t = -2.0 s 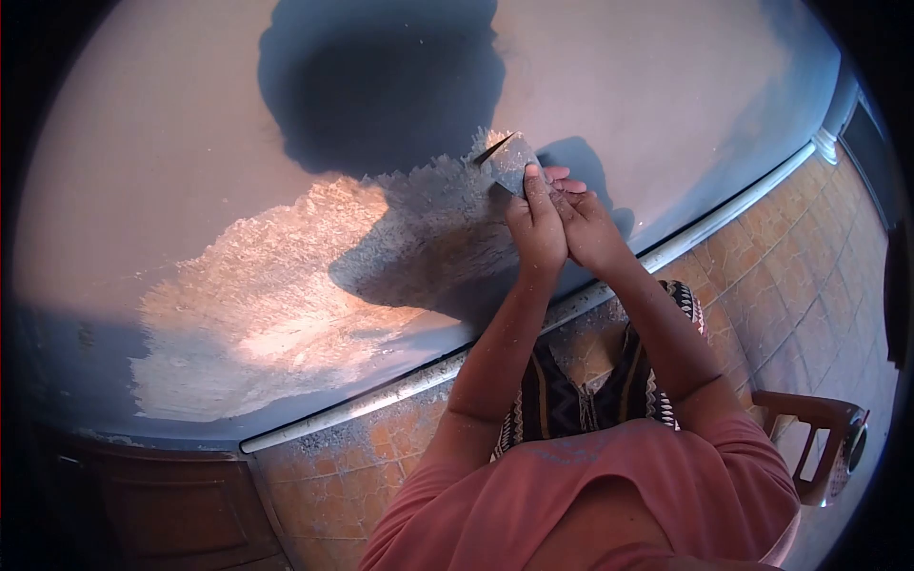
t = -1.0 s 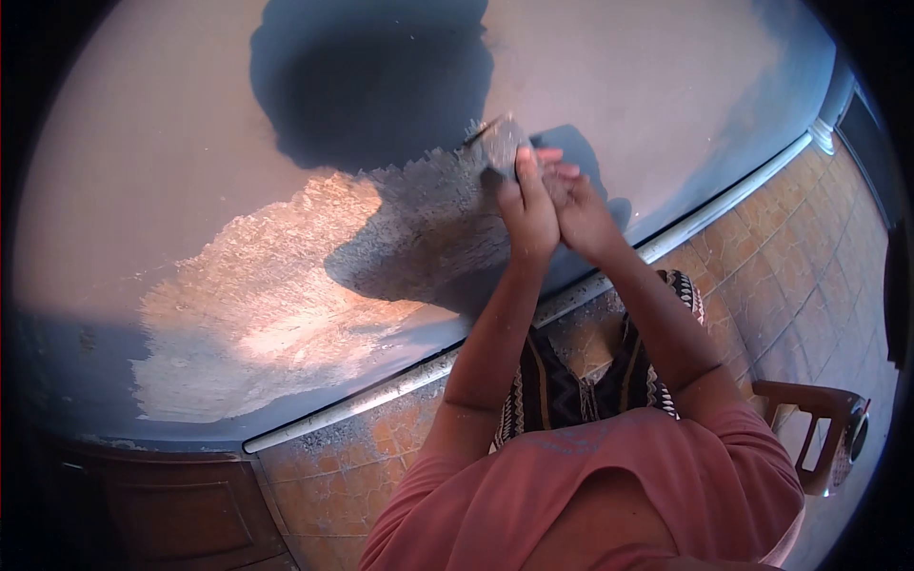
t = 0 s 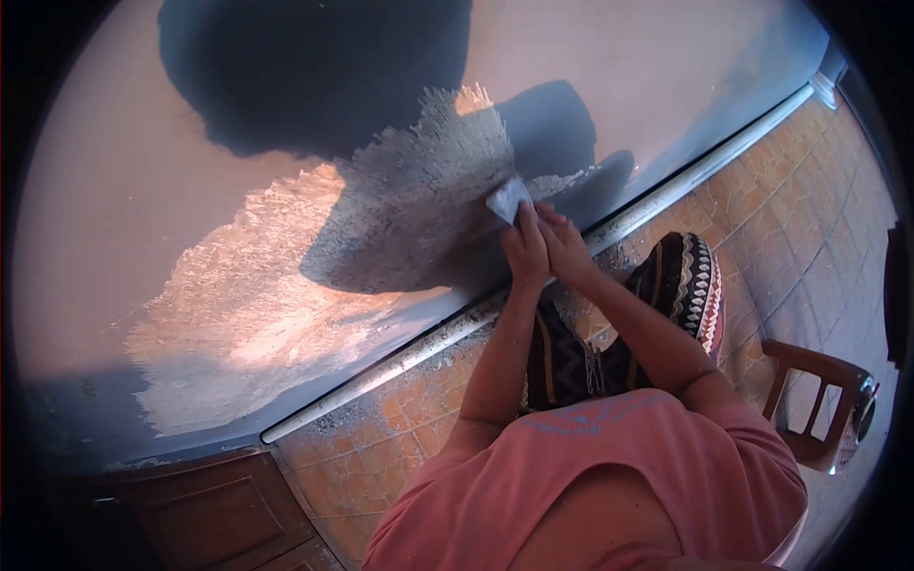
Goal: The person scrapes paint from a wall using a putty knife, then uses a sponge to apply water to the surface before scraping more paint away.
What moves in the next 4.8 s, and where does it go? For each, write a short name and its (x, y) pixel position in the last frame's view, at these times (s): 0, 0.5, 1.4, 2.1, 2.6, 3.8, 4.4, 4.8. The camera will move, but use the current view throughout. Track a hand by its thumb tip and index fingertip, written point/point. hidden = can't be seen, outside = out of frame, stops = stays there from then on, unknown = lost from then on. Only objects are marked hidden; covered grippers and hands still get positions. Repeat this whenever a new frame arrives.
metal putty knife: (516, 206) (517, 192) (518, 186) (517, 197) (520, 198) (516, 182) (515, 173) (520, 189)
left hand: (523, 203)/(548, 213) (526, 192)/(554, 201) (530, 192)/(554, 199) (525, 195)/(552, 203) (528, 197)/(557, 207) (527, 183)/(555, 192) (521, 169)/(554, 176) (526, 185)/(556, 186)
right hand: (537, 221)/(526, 222) (542, 208)/(531, 216) (540, 210)/(528, 215) (540, 209)/(527, 213) (545, 216)/(533, 227) (541, 201)/(529, 210) (544, 190)/(532, 189) (546, 211)/(546, 234)

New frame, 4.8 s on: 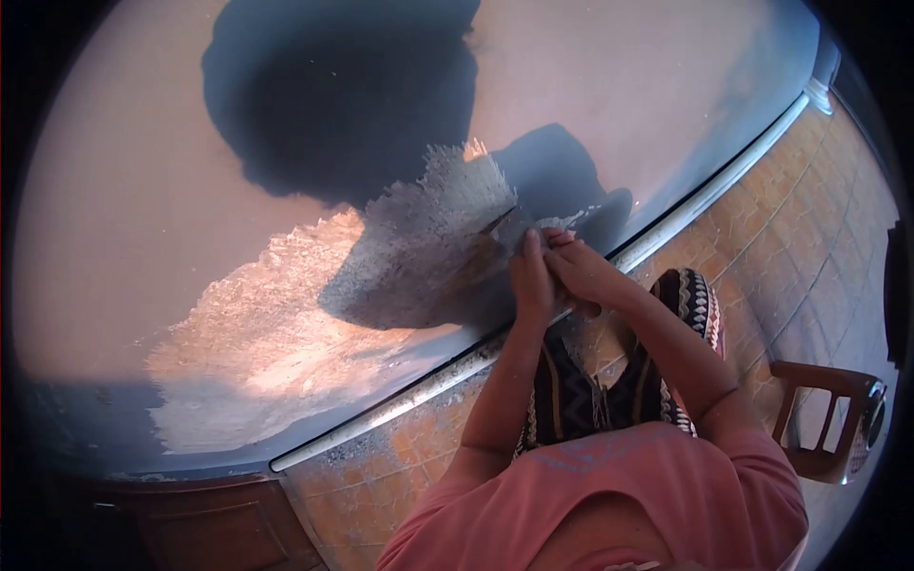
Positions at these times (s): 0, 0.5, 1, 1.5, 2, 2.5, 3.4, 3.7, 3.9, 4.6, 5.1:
metal putty knife: (521, 233) (518, 222) (515, 227) (511, 213) (514, 221) (518, 214) (510, 198) (504, 193) (497, 194) (513, 213) (506, 215)
left hand: (526, 229)/(555, 228) (521, 224)/(555, 224) (518, 218)/(546, 222) (520, 214)/(547, 215) (521, 218)/(550, 220) (524, 208)/(554, 212) (517, 197)/(545, 200) (511, 192)/(543, 192) (503, 191)/(541, 193) (521, 215)/(553, 210) (518, 213)/(542, 217)
right hand: (545, 253)/(546, 274) (543, 244)/(535, 246) (541, 242)/(531, 241) (543, 240)/(531, 246) (543, 241)/(535, 236) (545, 240)/(536, 243) (538, 225)/(527, 227) (536, 221)/(525, 230) (530, 222)/(523, 235) (541, 247)/(534, 269) (538, 239)/(531, 245)

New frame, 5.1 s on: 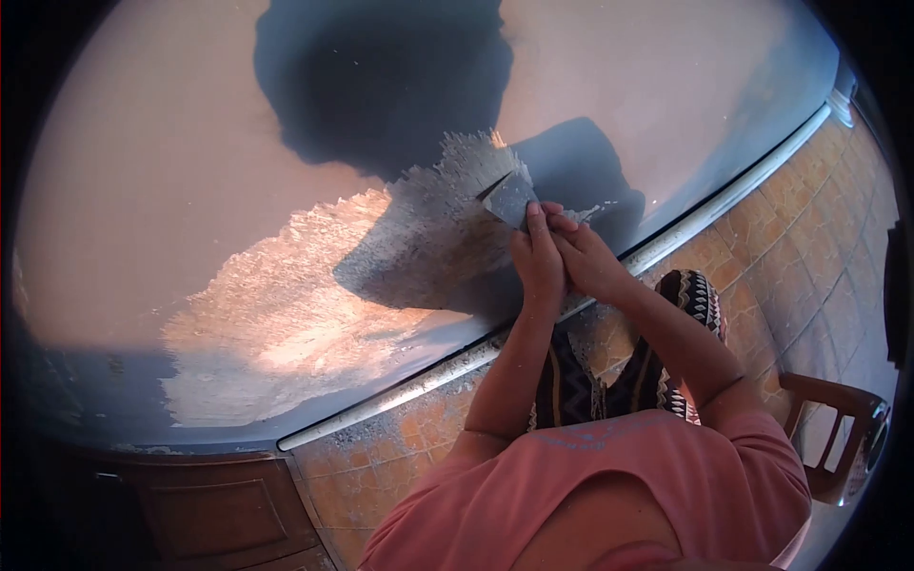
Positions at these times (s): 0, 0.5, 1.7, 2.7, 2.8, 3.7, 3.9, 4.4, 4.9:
metal putty knife: (520, 204) (520, 179) (508, 153) (504, 157) (511, 183) (503, 190) (489, 158) (549, 171) (526, 248)
left hand: (531, 203)/(555, 208) (531, 178)/(558, 182) (522, 162)/(548, 165) (517, 164)/(547, 165) (522, 180)/(551, 178) (512, 187)/(543, 183) (497, 167)/(534, 167) (536, 261)/(552, 254) (532, 259)/(551, 254)
right hand: (550, 228)/(543, 234) (552, 210)/(540, 224) (546, 196)/(536, 207) (536, 192)/(528, 215) (544, 201)/(536, 222) (536, 212)/(532, 234) (522, 192)/(514, 204) (566, 200)/(568, 194) (543, 262)/(539, 287)

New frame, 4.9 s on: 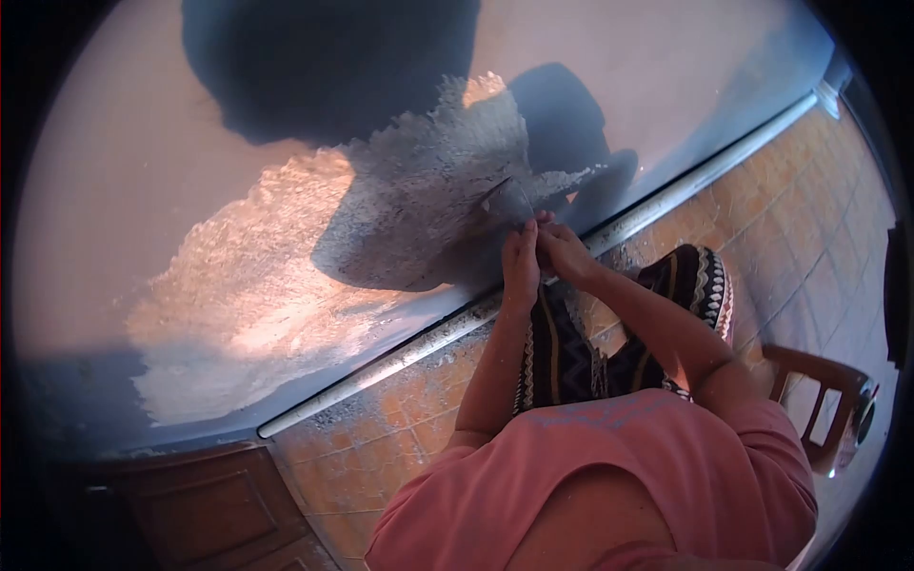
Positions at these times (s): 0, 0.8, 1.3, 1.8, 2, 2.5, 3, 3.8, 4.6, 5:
metal putty knife: (517, 210) (528, 199) (530, 211) (529, 194) (524, 192) (529, 201) (528, 193) (529, 201) (529, 200) (531, 193)
left hand: (525, 221)/(543, 216) (532, 203)/(557, 214) (533, 207)/(556, 212) (534, 195)/(552, 199) (533, 197)/(555, 201) (537, 197)/(556, 202) (536, 194)/(557, 199) (535, 207)/(556, 211) (537, 202)/(556, 207) (537, 192)/(560, 199)
right hand: (535, 225)/(531, 252) (544, 209)/(533, 222) (547, 220)/(539, 223) (547, 212)/(537, 216) (545, 210)/(537, 219) stops

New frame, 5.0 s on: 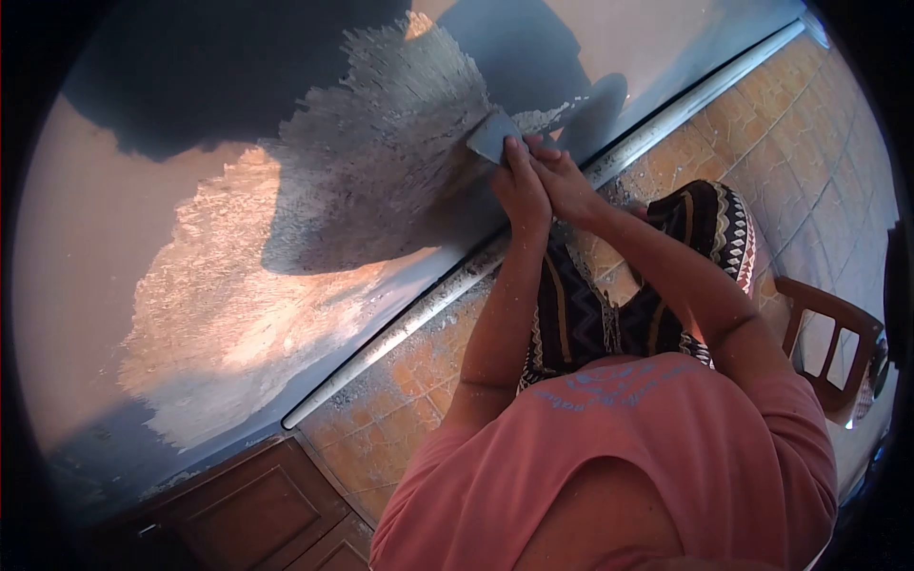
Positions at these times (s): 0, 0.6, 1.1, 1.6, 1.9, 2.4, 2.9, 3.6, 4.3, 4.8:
metal putty knife: (501, 141) (495, 142) (492, 132) (490, 133) (491, 133) (496, 142) (493, 117) (497, 138) (495, 130) (492, 131)
left hand: (507, 140)/(536, 143) (505, 145)/(540, 146) (500, 135)/(533, 135) (500, 129)/(533, 132) (496, 130)/(533, 131) (502, 139)/(536, 139) (503, 119)/(531, 119) (505, 132)/(532, 130) (506, 130)/(533, 130) (499, 123)/(536, 123)
right hand: (523, 160)/(515, 173) (525, 161)/(516, 174) (521, 147)/(507, 159) (519, 139)/(507, 140) (519, 144)/(513, 157) (521, 156)/(516, 172) (521, 135)/(504, 147) (525, 145)/(516, 161) (528, 149)/(514, 163) (519, 137)/(509, 146)

